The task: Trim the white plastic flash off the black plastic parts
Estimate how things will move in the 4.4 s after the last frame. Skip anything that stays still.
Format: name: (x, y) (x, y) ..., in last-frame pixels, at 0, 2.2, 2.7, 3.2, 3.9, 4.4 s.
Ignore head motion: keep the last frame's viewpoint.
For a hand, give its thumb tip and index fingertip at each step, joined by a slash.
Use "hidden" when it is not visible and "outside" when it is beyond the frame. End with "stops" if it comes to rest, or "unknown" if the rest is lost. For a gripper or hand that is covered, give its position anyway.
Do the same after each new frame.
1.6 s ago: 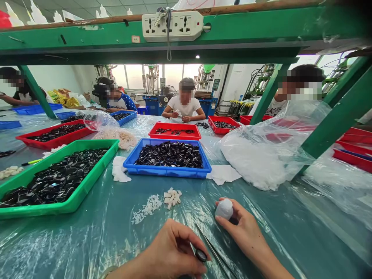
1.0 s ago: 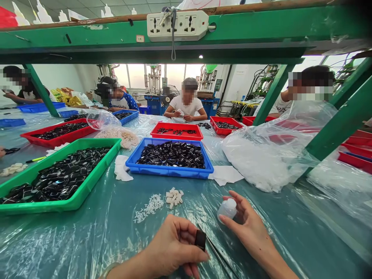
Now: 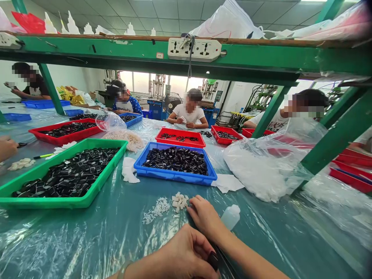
black plastic part: (213, 261) (208, 255) (208, 254) (206, 246) (191, 214) (203, 238)
left hand: outside/(215, 266) (216, 268)/(211, 263) (216, 266)/(211, 264) (214, 259)/(206, 254) (194, 205)/(193, 215) (208, 248)/(206, 243)

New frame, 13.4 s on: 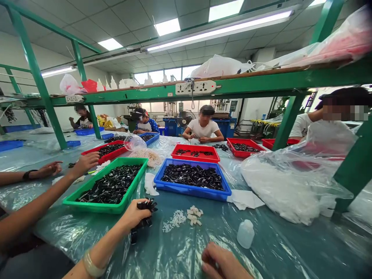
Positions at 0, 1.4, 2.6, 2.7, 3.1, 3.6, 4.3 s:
bunch of black plastic parts: (144, 216) (143, 221) (143, 221) (142, 222) (140, 220) (141, 222) (168, 213)
pile of cream-colored inserts: (194, 215) (205, 221) (214, 227) stops
pile of tiny white plastic bits: (174, 221) (174, 221) (174, 221) (174, 221) (180, 224) (185, 227) (190, 222)
left hand: (151, 211)/(149, 211) (151, 214)/(151, 214) (151, 215)/(150, 213) (150, 215)/(150, 213) (149, 215)/(149, 214) (150, 215)/(150, 213) (176, 210)/(173, 196)

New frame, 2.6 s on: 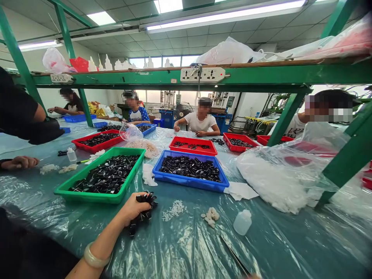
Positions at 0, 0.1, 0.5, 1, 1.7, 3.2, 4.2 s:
metal tweezers: (235, 257) (235, 257) (235, 257) hidden hidden hidden (229, 248)
bunch of black plastic parts: (143, 212) (142, 213) (140, 211) (141, 213) (168, 204) (172, 199) (172, 199)
black plastic part: hidden hidden hidden hidden hidden (212, 224) (212, 231)
pile of tiny white plastic bits: (174, 210) (174, 210) (179, 213) (184, 217) (190, 212) hidden (198, 206)
left hand: (151, 206)/(149, 204) (150, 205)/(149, 204) (149, 205)/(148, 205) (150, 206)/(149, 204) (175, 201)/(172, 187) (217, 217)/(211, 226) (219, 232)/(210, 230)

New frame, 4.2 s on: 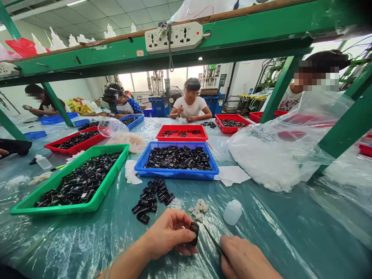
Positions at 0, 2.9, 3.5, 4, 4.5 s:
metal tweezers: (216, 243) hidden (231, 216) (227, 216) (225, 215)
black plastic part: (194, 233) (198, 242) (203, 244) stops
left hand: (200, 235)/(194, 230) (199, 240)/(203, 244) (197, 259)/(196, 234) (197, 258)/(201, 236) (197, 232)/(202, 240)

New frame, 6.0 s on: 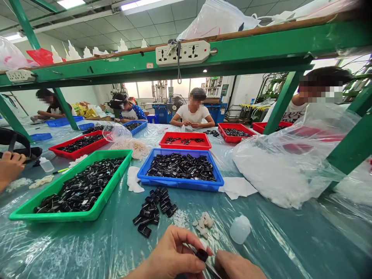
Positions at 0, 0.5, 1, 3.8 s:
black plastic part: (202, 255) (208, 272) (210, 273) hidden
left hand: (206, 266)/(202, 250) outside/(214, 270) outside/(214, 269) unknown

